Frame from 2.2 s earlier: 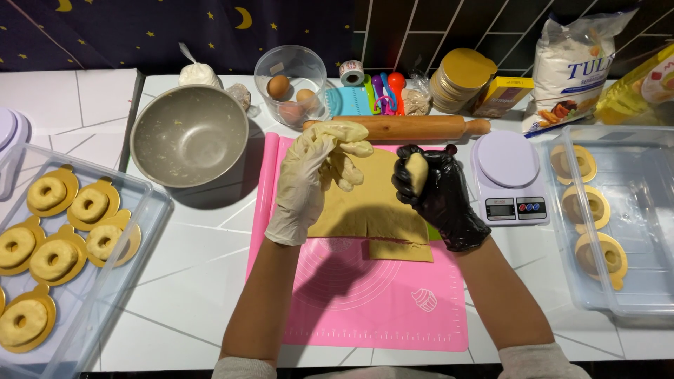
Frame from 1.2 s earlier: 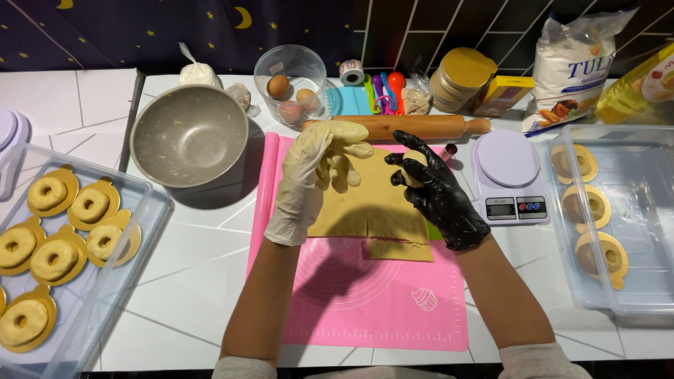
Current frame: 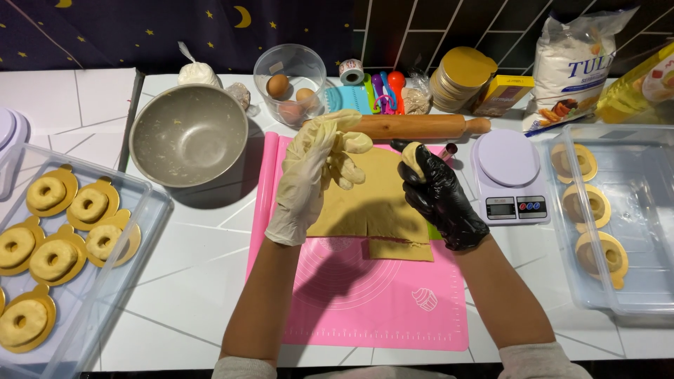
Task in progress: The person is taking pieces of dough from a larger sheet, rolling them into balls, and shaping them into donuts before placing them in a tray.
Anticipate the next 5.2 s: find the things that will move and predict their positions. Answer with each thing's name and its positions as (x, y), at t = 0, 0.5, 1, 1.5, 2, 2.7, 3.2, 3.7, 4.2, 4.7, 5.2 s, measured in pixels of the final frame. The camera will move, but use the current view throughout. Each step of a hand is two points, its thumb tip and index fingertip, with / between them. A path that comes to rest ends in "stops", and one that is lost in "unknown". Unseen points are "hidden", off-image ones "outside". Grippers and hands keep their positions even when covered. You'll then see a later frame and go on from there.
small piece of pale yellow dough: (415, 160) (420, 162) (420, 167) (420, 162) (411, 165) (417, 176) (410, 174) (406, 174) (414, 178) (416, 181) (414, 175)
right hand: (419, 146)/(400, 156) (416, 160)/(399, 153) (410, 169)/(403, 152) (410, 170)/(403, 149) (408, 168)/(400, 150) (411, 168)/(408, 167) (413, 169)/(402, 163) (405, 179)/(400, 159) (408, 168)/(404, 166) (414, 162)/(409, 175) (409, 170)/(402, 164)

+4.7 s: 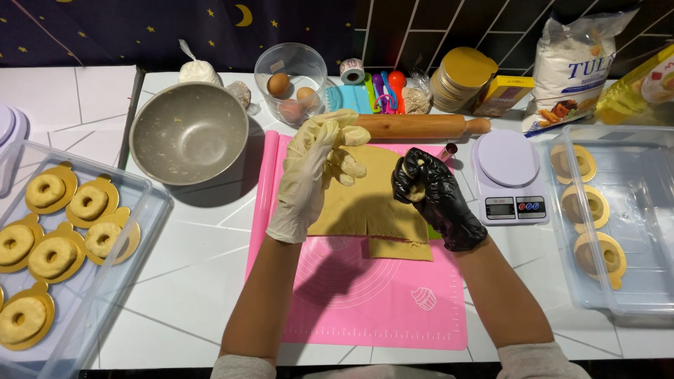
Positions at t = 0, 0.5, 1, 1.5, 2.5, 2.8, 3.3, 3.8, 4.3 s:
small piece of pale yellow dough: (416, 180) (414, 174) (412, 170) (404, 172) (404, 169) (396, 161) (385, 164) (338, 147) (329, 148)
left hand: (334, 122)/(350, 113) (334, 120)/(352, 114) (333, 121)/(351, 111) (336, 114)/(363, 118) (333, 115)/(353, 117) (343, 127)/(352, 114) (371, 138)/(380, 158) (319, 115)/(344, 129) (314, 118)/(326, 140)
right hand: (414, 161)/(409, 174) (409, 170)/(403, 163) (412, 172)/(397, 147) (397, 159)/(390, 179) (393, 160)/(391, 180) (406, 152)/(382, 171) (383, 175)/(401, 135) (448, 143)/(422, 147) (452, 140)/(426, 148)

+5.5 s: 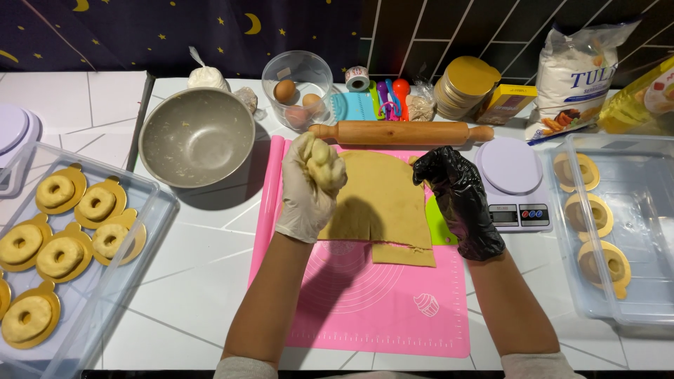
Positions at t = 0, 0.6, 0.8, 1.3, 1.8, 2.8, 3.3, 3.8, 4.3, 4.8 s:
small piece of pale yellow dough: (322, 160) (407, 182) (425, 162) (436, 181) (419, 164) (416, 173) (426, 179) (422, 181) (424, 184) (427, 180)
left hand: (313, 126)/(314, 157) (366, 135)/(382, 148) (353, 138)/(373, 131) (349, 141)/(368, 126) (351, 142)/(363, 124) (348, 137)/(361, 122) stops
right hand: (448, 158)/(426, 165) (385, 187)/(403, 158) (431, 159)/(422, 145) (445, 142)/(437, 176) (421, 162)/(410, 137) (425, 161)/(409, 145) (428, 155)/(404, 161) (428, 154)/(410, 159) (427, 149)/(413, 170) (413, 161)/(403, 157)

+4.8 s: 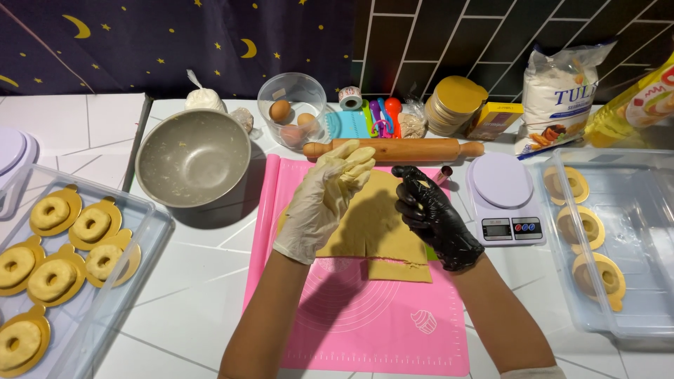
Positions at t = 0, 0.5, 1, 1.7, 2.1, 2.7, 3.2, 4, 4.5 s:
small piece of pale yellow dough: (421, 196) (419, 196) (427, 195) (401, 187) (373, 202) (358, 205) (364, 212) (356, 200) (361, 205)
left hand: (343, 160)/(351, 143) (343, 160)/(350, 142) (342, 160)/(351, 142) (338, 161)/(352, 145) (354, 167)/(378, 171) (355, 156)/(383, 168) (352, 158)/(410, 175) (338, 154)/(379, 164) (333, 155)/(382, 166)
right hand: (407, 178)/(397, 174) (417, 170)/(397, 183) (427, 162)/(410, 189) (385, 201)/(393, 160) (358, 220)/(368, 180) (356, 253)/(361, 207) (357, 261)/(360, 219) (352, 239)/(351, 200) (368, 237)/(359, 205)

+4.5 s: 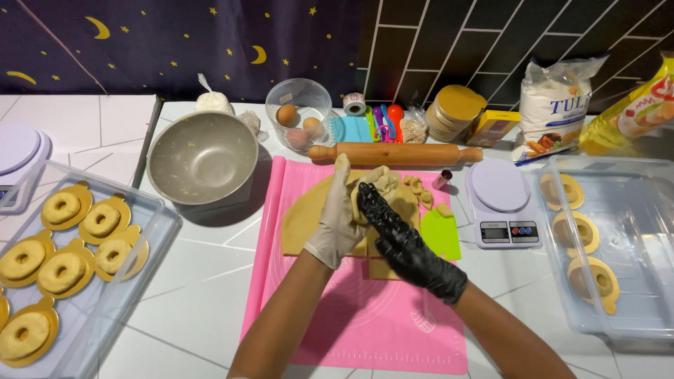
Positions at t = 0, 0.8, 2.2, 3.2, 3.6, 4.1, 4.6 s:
small piece of pale yellow dough: (365, 204) (358, 207) (355, 212) (349, 217) (346, 221) (362, 230) (367, 206)
left hand: (339, 155)/(385, 168) (332, 161)/(386, 171) (329, 168)/(374, 182) (323, 172)/(373, 189) (320, 179)/(366, 191) (320, 183)/(366, 197) (378, 202)/(374, 198)
right hand: (371, 235)/(363, 204) (364, 244)/(363, 208) (357, 248)/(351, 218) (361, 240)/(358, 218) (354, 261)/(351, 230) (355, 232)/(358, 201) (375, 198)/(377, 189)

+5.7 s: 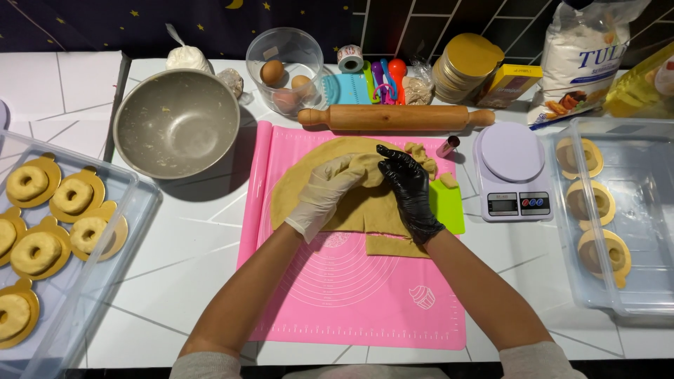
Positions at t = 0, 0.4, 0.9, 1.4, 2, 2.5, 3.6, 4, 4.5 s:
right hand: (379, 160)/(385, 144) (379, 164)/(384, 146) (381, 160)/(384, 145) (381, 162)/(383, 150) (369, 171)/(371, 166) (370, 166)/(372, 161) (372, 169)/(375, 161) (367, 169)/(372, 158) (373, 167)/(375, 158)

